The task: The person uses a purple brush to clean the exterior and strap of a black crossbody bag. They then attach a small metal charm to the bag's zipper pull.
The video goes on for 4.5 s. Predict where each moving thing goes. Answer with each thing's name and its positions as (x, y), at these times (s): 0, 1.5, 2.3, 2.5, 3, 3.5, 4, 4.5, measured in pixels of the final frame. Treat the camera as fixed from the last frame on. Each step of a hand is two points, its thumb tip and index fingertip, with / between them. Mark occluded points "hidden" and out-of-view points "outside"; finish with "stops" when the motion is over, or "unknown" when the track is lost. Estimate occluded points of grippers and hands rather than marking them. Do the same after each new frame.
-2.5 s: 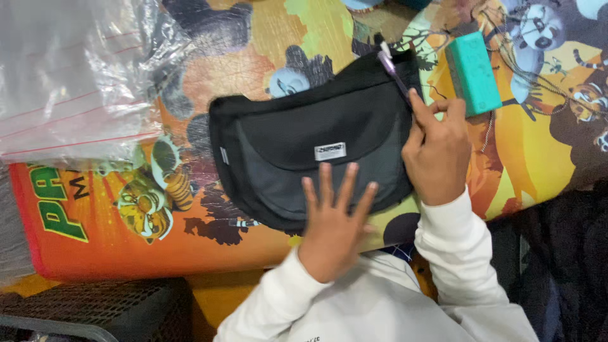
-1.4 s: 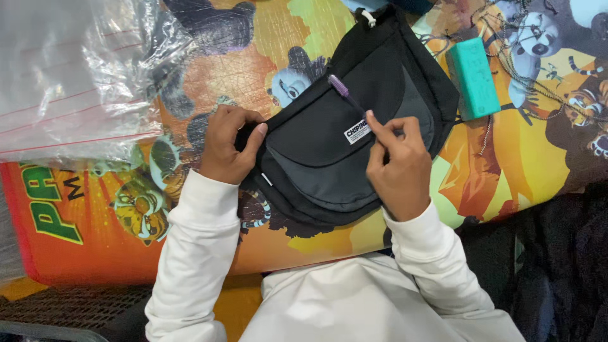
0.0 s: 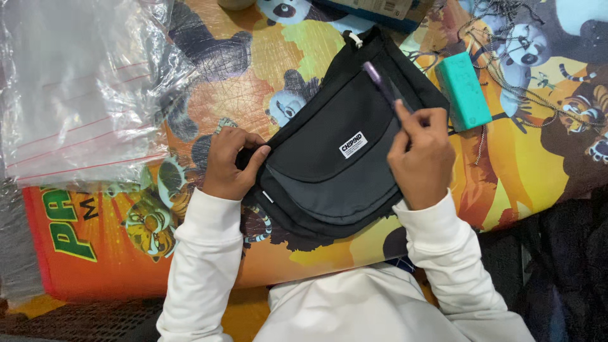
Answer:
black crossbody bag: (342, 143) (345, 143) (318, 152) (312, 156) (312, 151) (328, 149) stops
purple toothbrush: (391, 97) (291, 245) (438, 129) (442, 118) (301, 152) (303, 164) (308, 160) (360, 114)
left hand: (267, 147)/(262, 145) (233, 186)/(231, 161) (246, 173)/(239, 173) (262, 201)/(215, 192) (237, 154)/(229, 135) (262, 144)/(246, 139) (256, 140)/(252, 144) (260, 144)/(254, 141)
right hand: (407, 133)/(396, 105) (332, 229)/(301, 212) (423, 136)/(425, 141) (418, 144)/(450, 119) (326, 173)/(310, 153) (330, 178)/(309, 162) (336, 177)/(315, 159) (381, 139)/(369, 117)

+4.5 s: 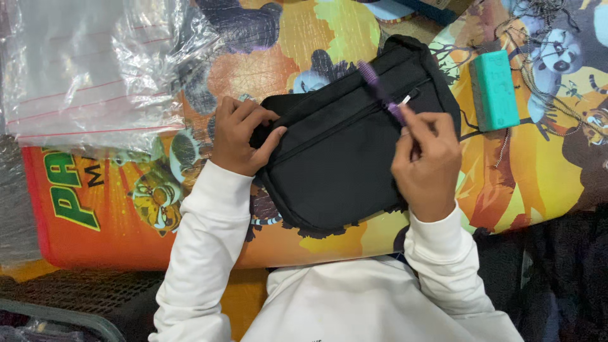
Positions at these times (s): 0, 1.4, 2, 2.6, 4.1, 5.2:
black crossbody bag: (353, 141) (365, 132) (364, 132) (365, 132) (364, 136) (367, 128)
purple toothbrush: (391, 105) (328, 159) (322, 180) (334, 170) (402, 118) (351, 156)
right hand: (409, 132)/(400, 108) (356, 179)/(334, 162) (353, 193)/(331, 181) (359, 192)/(341, 172) (410, 147)/(406, 120) (372, 180)/(359, 158)

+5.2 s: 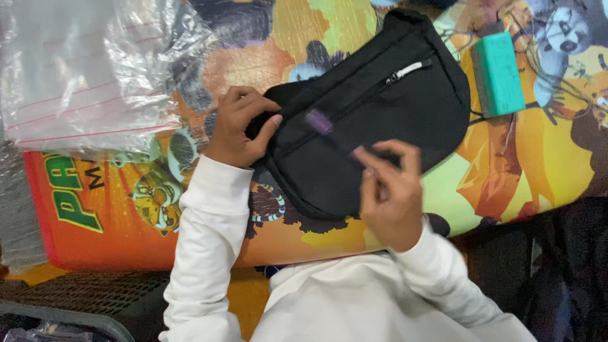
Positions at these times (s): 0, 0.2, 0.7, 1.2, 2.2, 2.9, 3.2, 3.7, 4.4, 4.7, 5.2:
black crossbody bag: (366, 119) (367, 117) (363, 117) (362, 118) (353, 116) (358, 116) (364, 113) stops
purple toothbrush: (350, 148) (376, 139) (371, 156) (399, 147) (385, 152) (458, 103) (392, 164) (404, 160) (397, 151) (467, 120) (474, 130)
right hand: (372, 173)/(358, 150) (397, 169)/(381, 146) (395, 186)/(376, 163) (417, 183)/(400, 153) (411, 173)/(389, 153) (470, 127)/(463, 107) (411, 178)/(391, 169) (418, 170)/(407, 171) (409, 166)/(404, 171) (480, 142)/(472, 125) (489, 154)/(481, 137)

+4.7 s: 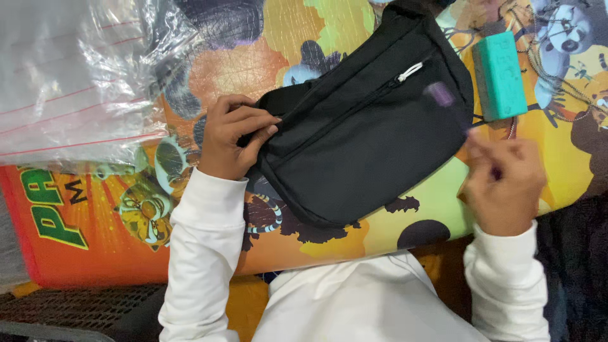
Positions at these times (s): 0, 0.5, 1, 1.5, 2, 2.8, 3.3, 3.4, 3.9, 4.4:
purple toothbrush: (467, 128) (474, 139) (412, 165) (360, 184) (367, 186) (461, 114) (447, 104) (372, 180) (391, 199) (324, 175)
right hand: (480, 151)/(473, 134) (489, 163)/(482, 146) (430, 201)/(407, 162) (388, 215)/(355, 178) (373, 204)/(364, 187) (463, 139)/(459, 112) (454, 124)/(446, 101) (379, 194)/(365, 179) (402, 210)/(389, 193) (341, 185)/(323, 175)

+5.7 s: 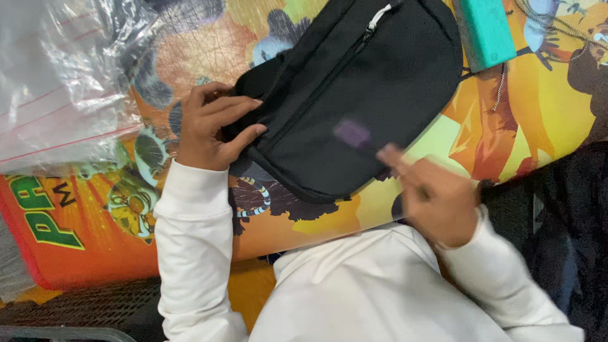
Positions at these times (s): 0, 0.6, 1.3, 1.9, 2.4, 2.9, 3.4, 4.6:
black crossbody bag: (351, 90) (320, 100) (308, 80) (305, 60) (279, 76) (299, 125) (288, 98) (289, 100)
purple toothbrush: (388, 157) (387, 98) (350, 217) (375, 171) (381, 175) (420, 120) (403, 98) (392, 135)
left hand: (264, 124)/(258, 103) (281, 204)/(237, 152) (282, 126)/(279, 136) (296, 124)/(295, 130) (231, 134)/(243, 123) (236, 166)/(198, 130) (331, 178)/(315, 123) (316, 180)/(310, 145)
right hand: (399, 171)/(384, 158) (377, 120)/(401, 87) (353, 213)/(354, 202) (392, 181)/(381, 163) (397, 179)/(388, 170) (429, 129)/(423, 116) (419, 101)/(413, 80) (419, 148)/(396, 135)

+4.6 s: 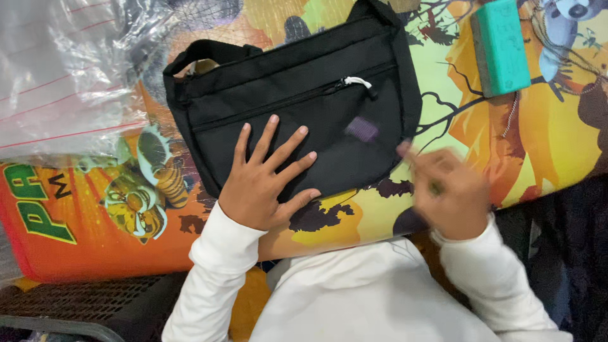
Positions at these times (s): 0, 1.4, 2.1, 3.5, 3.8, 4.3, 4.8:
black crossbody bag: (299, 109) (286, 80) (277, 95) (326, 134) (327, 129) stops
purple toothbrush: (399, 152) (392, 164) (374, 123) (290, 116) (364, 88) (354, 121) (385, 126)
left hand: (320, 192)/(316, 156) (321, 158)/(321, 150) (328, 198)/(308, 169) (258, 160)/(261, 130) (259, 154)/(253, 133) stops
right hand: (425, 168)/(403, 152) (420, 173)/(404, 165) (406, 142)/(377, 121) (324, 145)/(296, 116) (381, 135)/(371, 93) (373, 166)/(356, 127) (409, 167)/(394, 134)

